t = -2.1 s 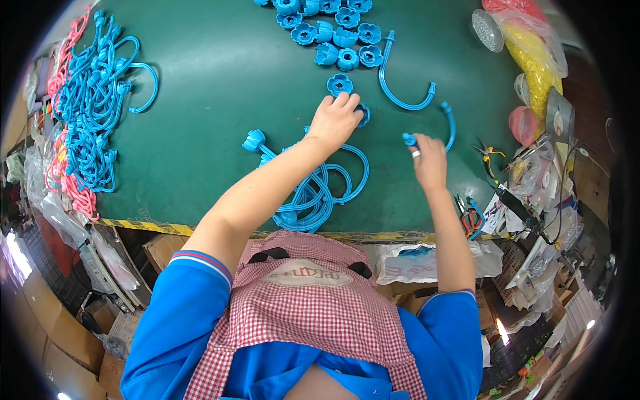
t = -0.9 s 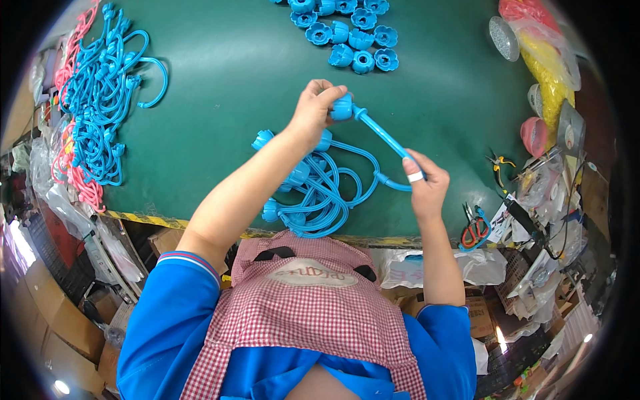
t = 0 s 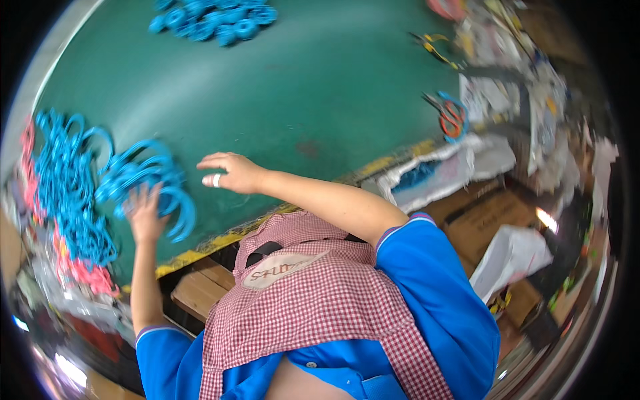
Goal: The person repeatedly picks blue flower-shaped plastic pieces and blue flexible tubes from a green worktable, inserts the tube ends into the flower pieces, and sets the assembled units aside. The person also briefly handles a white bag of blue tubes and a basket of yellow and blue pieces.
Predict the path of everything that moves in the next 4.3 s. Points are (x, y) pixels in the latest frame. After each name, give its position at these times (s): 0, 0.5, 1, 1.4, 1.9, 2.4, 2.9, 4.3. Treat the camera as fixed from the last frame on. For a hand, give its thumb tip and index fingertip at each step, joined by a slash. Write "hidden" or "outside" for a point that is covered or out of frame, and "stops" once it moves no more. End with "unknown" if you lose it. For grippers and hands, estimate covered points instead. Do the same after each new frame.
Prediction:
bunch of blue tubes with flower ends: (148, 182) (106, 214) hidden hidden hidden hidden hidden hidden
curved blue tube: (462, 112) (462, 112) (460, 108) (407, 115) stops
bunch of curved blue tubes: hidden hidden hidden hidden (390, 169) (383, 176) (392, 182) (417, 183)
left hand: (163, 218)/(157, 183) (166, 167)/(162, 153) (398, 212)/(400, 207) (407, 191)/(395, 175) (383, 155)/(366, 149) (377, 155)/(371, 162) (386, 168)/(382, 170) (404, 188)/(399, 188)
right hand: (211, 176)/(204, 165) (443, 159)/(449, 152) (455, 119)/(457, 117) (435, 154)/(433, 149) (407, 154)/(411, 155) (397, 155)/(394, 157) (403, 162)/(396, 165) (427, 196)/(420, 192)

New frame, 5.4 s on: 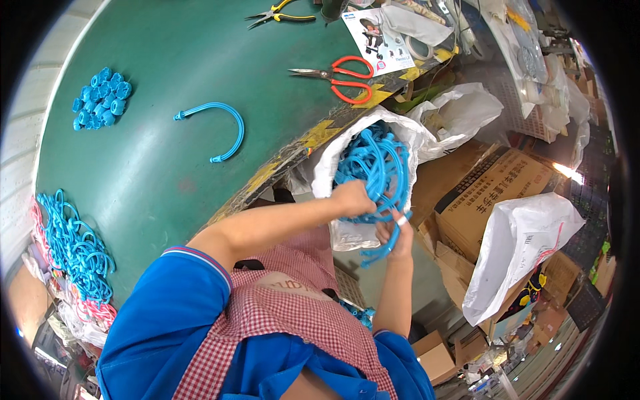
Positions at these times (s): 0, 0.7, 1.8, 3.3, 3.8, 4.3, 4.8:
bunch of curved blue tubes: (382, 190) (423, 201) (433, 75) (207, 88) stops
curved blue tube: hidden hidden hidden (175, 38) (90, 159) (317, 347) (345, 371)
left hand: (372, 210)/(365, 202) (404, 241)/(399, 224) (409, 180)/(408, 145) (171, 211)/(173, 206) (77, 209)/(79, 188) (219, 304)/(218, 295) (327, 327)/(336, 325)
right hand: (396, 211)/(388, 197) (437, 251)/(433, 228) (496, 194)/(463, 130) (185, 42)/(192, 32) (117, 125)/(126, 115) (330, 349)/(334, 329) (356, 363)/(354, 358)

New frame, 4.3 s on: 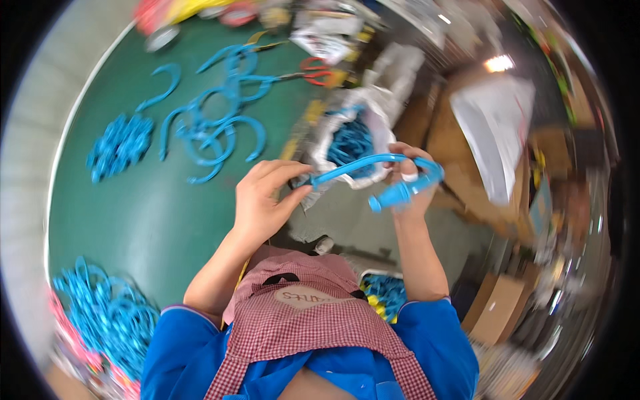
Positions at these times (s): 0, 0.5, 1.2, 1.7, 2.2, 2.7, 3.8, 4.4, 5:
curved blue tube: (395, 159) (438, 327) (421, 346) (432, 348) (426, 351) (440, 354) hidden hidden hidden
white woven sack with yellow pieces: hidden (425, 329) (425, 329) (425, 329) (425, 329) (428, 329) (450, 341) (443, 338) (443, 338)
left hand: (308, 191)/(308, 167) (399, 252)/(404, 247) (463, 245)/(465, 243) (479, 276)/(479, 279) (457, 314)/(456, 318) (432, 336)/(431, 335) (465, 344)/(464, 344) (450, 321)/(447, 323) (420, 287)/(416, 287)
right hand: (404, 158)/(396, 151) (443, 312)/(438, 309) (419, 341)/(417, 338) (433, 341)/(431, 340) (432, 341)/(427, 341) (448, 343)/(444, 344) (442, 314)/(438, 316) (439, 252)/(433, 254) (410, 226)/(402, 226)

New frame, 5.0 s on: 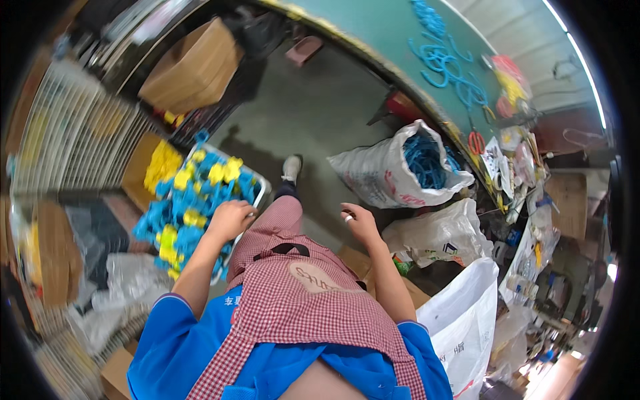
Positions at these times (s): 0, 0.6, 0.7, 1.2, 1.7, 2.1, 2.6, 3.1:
curved blue tube: hidden (457, 148) (457, 148) (457, 148) (451, 168) (458, 159) (478, 111) (459, 142)
bunch of curved blue tubes: hidden hidden hidden hidden hidden (391, 189) (424, 156) (435, 158)
left hand: (252, 218)/(254, 213) (319, 41)/(323, 39) (321, 35)/(325, 33) (336, 33)/(339, 35) (431, 167)/(441, 169) (447, 159)/(442, 159) (464, 109)/(459, 112) (445, 147)/(444, 150)
right hand: (344, 213)/(344, 204) (417, 147)/(422, 146) (421, 169)/(427, 174) (376, 169)/(395, 181) (374, 168)/(388, 180) (385, 170)/(393, 176) (430, 163)/(430, 172) (438, 158)/(436, 164)

